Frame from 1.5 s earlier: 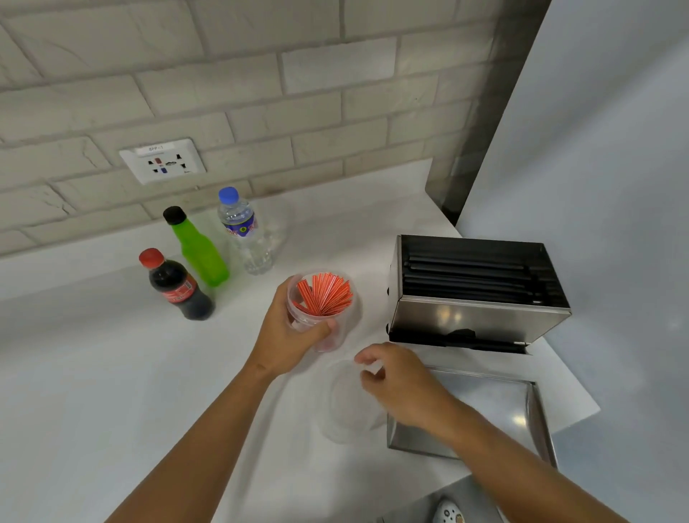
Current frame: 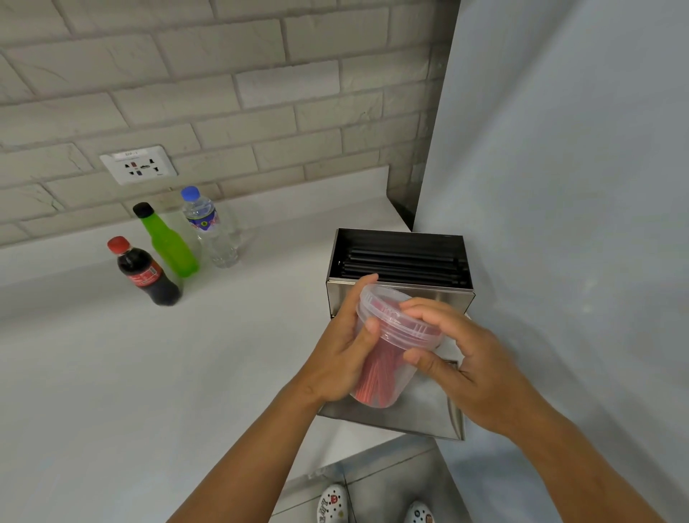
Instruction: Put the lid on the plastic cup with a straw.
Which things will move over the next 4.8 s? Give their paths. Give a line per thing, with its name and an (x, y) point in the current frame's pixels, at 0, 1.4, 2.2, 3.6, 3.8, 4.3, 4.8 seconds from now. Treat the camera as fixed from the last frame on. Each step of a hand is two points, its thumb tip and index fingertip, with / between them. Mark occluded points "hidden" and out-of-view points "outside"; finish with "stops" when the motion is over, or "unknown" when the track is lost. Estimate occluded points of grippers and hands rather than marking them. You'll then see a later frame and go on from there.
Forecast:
clear plastic cup with red straws: (385, 356) (399, 327) (398, 318) (394, 284) (394, 289) (387, 292) (378, 291)
clear round plastic lid: (399, 316) (412, 281) (415, 276) (429, 263) (421, 266) (409, 276) (415, 269)
left hand: (382, 307)/(378, 271) (396, 275)/(386, 246) (373, 264)/(400, 269) (371, 269)/(372, 258) (359, 262)/(373, 266) (346, 260)/(373, 269) (353, 268)/(352, 262)
right hand: (409, 345)/(400, 305) (433, 299)/(417, 275) (427, 302)/(420, 273) (406, 277)/(423, 222) (404, 275)/(413, 224) (393, 287)/(397, 228) (405, 259)/(405, 226)

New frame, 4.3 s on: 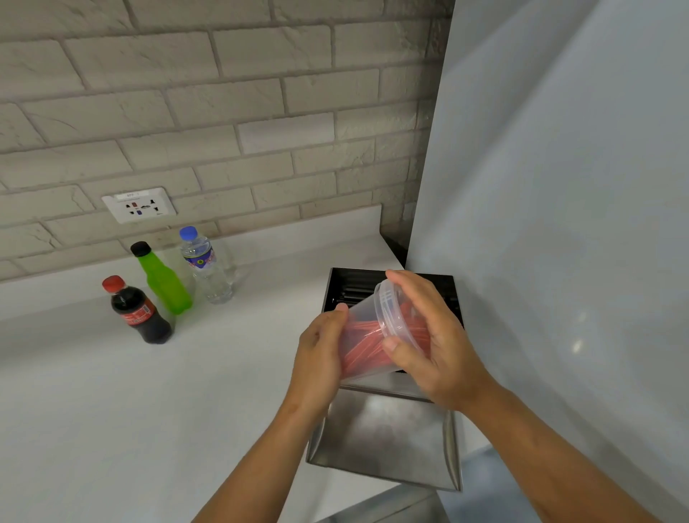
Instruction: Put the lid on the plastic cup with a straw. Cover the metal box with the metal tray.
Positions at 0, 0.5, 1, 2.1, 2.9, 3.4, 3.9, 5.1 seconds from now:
clear plastic cup with red straws: (379, 336) (370, 336) (373, 334) (378, 355) (333, 388) (268, 361) (244, 353) (251, 347)
clear round plastic lid: (399, 322) (406, 316) (410, 314) (397, 337) (339, 369) (271, 348) (248, 341) (250, 340)
left hand: (339, 305)/(365, 312) (346, 313)/(345, 306) (344, 314)/(346, 307) (333, 335)/(346, 328) (303, 354)/(324, 355) (241, 342)/(250, 340) (225, 342)/(231, 339) (349, 418)/(332, 388)
right hand: (384, 333)/(388, 274) (396, 306)/(396, 271) (397, 307)/(393, 267) (413, 298)/(392, 323) (372, 348)/(355, 367) (299, 353)/(294, 343) (271, 344)/(266, 339) (432, 416)/(439, 397)

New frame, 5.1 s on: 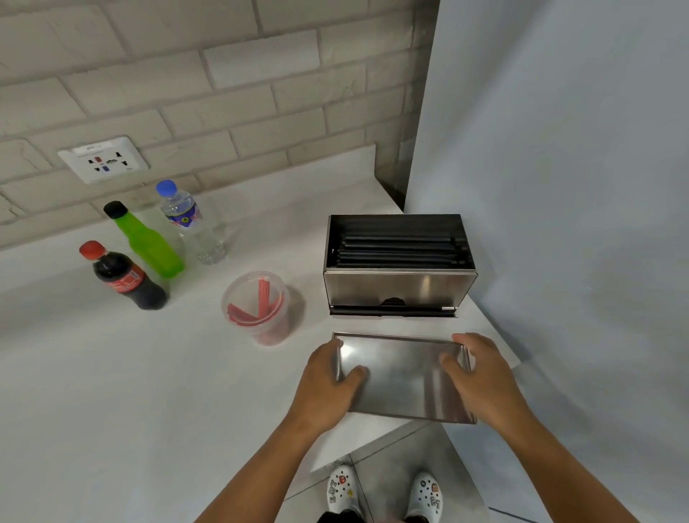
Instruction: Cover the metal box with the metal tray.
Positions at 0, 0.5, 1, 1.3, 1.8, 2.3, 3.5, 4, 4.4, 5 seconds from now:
metal tray cover: (404, 377) (403, 367) (409, 343) (390, 269) (402, 225) (391, 233) (400, 229) (402, 231) (401, 232) (402, 240)
left hand: (361, 364)/(341, 338) (352, 345)/(352, 323) (378, 318)/(349, 256) (335, 241)/(311, 219) (334, 220)/(330, 237) (338, 224)/(330, 252) (354, 218)/(347, 226) (366, 234)/(344, 209) (384, 276)/(373, 223) (381, 278)/(371, 236)
right hand: (443, 356)/(449, 337) (444, 355)/(455, 342) (450, 338)/(434, 358) (506, 294)/(459, 310) (483, 241)/(490, 268) (453, 234)/(450, 256) (448, 239)/(464, 211) (444, 253)/(463, 218) (435, 276)/(447, 224) (438, 277)/(447, 232)

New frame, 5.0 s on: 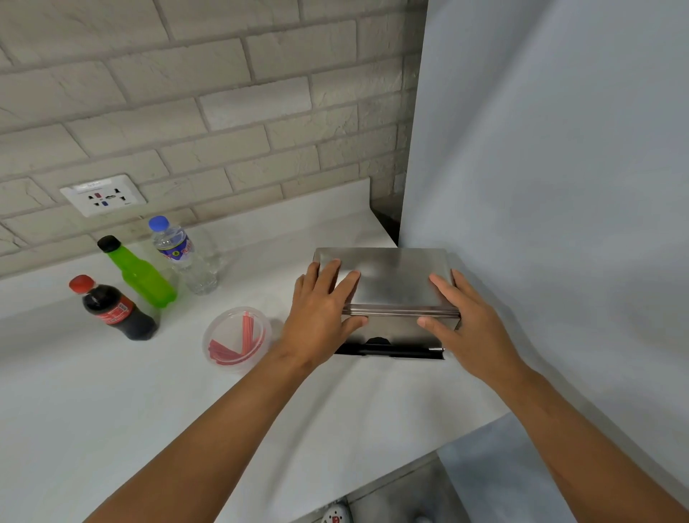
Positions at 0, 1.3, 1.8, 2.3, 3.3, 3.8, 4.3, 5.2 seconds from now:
metal straw dispenser box: (383, 313) (383, 313) (383, 313) (383, 313) (383, 313) (383, 313) (383, 313) (396, 327)
left hand: (363, 318)/(353, 275) (371, 319)/(373, 280) (326, 318)/(330, 281) (352, 293)/(342, 265) (367, 279)/(358, 255) (360, 279)/(351, 259) (357, 281)/(348, 259) (353, 297)/(320, 271)
right hand: (421, 319)/(430, 273) (414, 323)/(412, 284) (371, 319)/(359, 288) (377, 289)/(382, 260) (390, 277)/(408, 260) (389, 276)/(406, 257) (401, 292)/(422, 257) (416, 322)/(430, 262)

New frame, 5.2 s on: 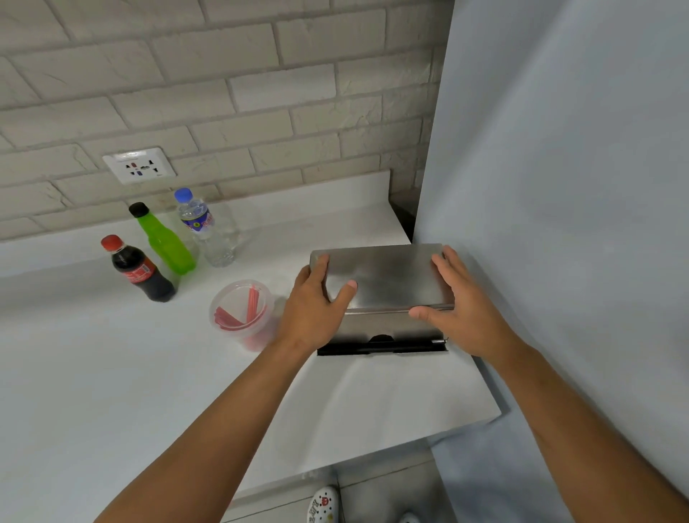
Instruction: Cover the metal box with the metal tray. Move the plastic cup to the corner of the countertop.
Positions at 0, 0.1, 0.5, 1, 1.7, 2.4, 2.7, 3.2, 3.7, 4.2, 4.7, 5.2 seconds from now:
clear plastic cup with red straws: (247, 317) (247, 317) (247, 317) (247, 317) (247, 317) (247, 317) (247, 317) (247, 317) (247, 317) (235, 311) (252, 287) (260, 246)
clear round plastic lid: (241, 306) (241, 306) (241, 306) (241, 306) (241, 306) (241, 306) (241, 306) (241, 306) (241, 306) (238, 303) (256, 278) (262, 236)
metal tray cover: (382, 277) (382, 284) (378, 299) (367, 275) (349, 208) (347, 181) stops
metal straw dispenser box: (382, 310) (382, 317) (380, 332) (371, 308) (354, 238) (352, 209) stops
left hand: (351, 281)/(324, 253) (351, 291)/(320, 261) (346, 337)/(323, 290) (335, 313)/(328, 273) (326, 236)/(317, 210) (326, 206)/(317, 183) (327, 204)/(317, 182) (280, 246)/(283, 233) (229, 301)/(237, 269) (230, 326)/(229, 277) (245, 301)/(239, 270) (257, 257)/(249, 233)
right hand: (411, 312)/(433, 256) (413, 316)/(439, 256) (412, 339)/(426, 282) (404, 307)/(408, 262) (381, 231)/(385, 197) (376, 203)/(379, 173) (374, 202)/(380, 171) (346, 249)/(346, 226) (274, 316)/(277, 289) (250, 332)/(259, 305) (266, 301)/(264, 291) (272, 254)/(269, 249)

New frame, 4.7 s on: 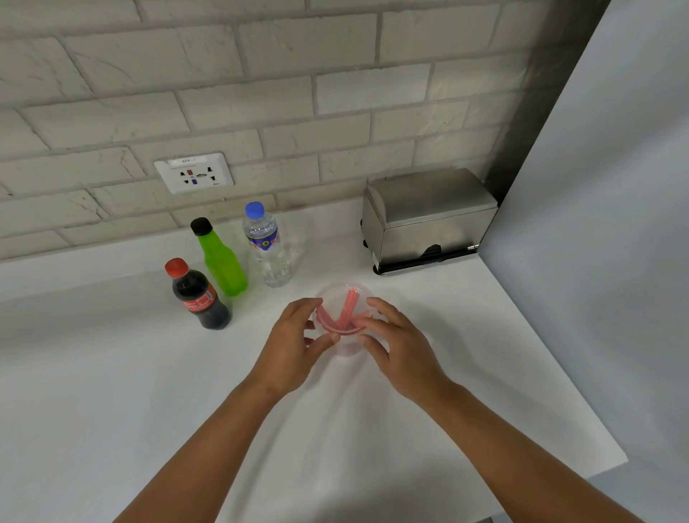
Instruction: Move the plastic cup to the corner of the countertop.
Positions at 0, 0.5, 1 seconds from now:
clear plastic cup with red straws: (346, 320) (342, 269) (339, 243)
clear round plastic lid: (346, 308) (340, 257) (338, 230)
left hand: (337, 336)/(323, 298) (338, 281)/(322, 253) (335, 246)/(315, 221)
right hand: (364, 336)/(357, 324) (357, 278)/(350, 272) (351, 249)/(344, 244)

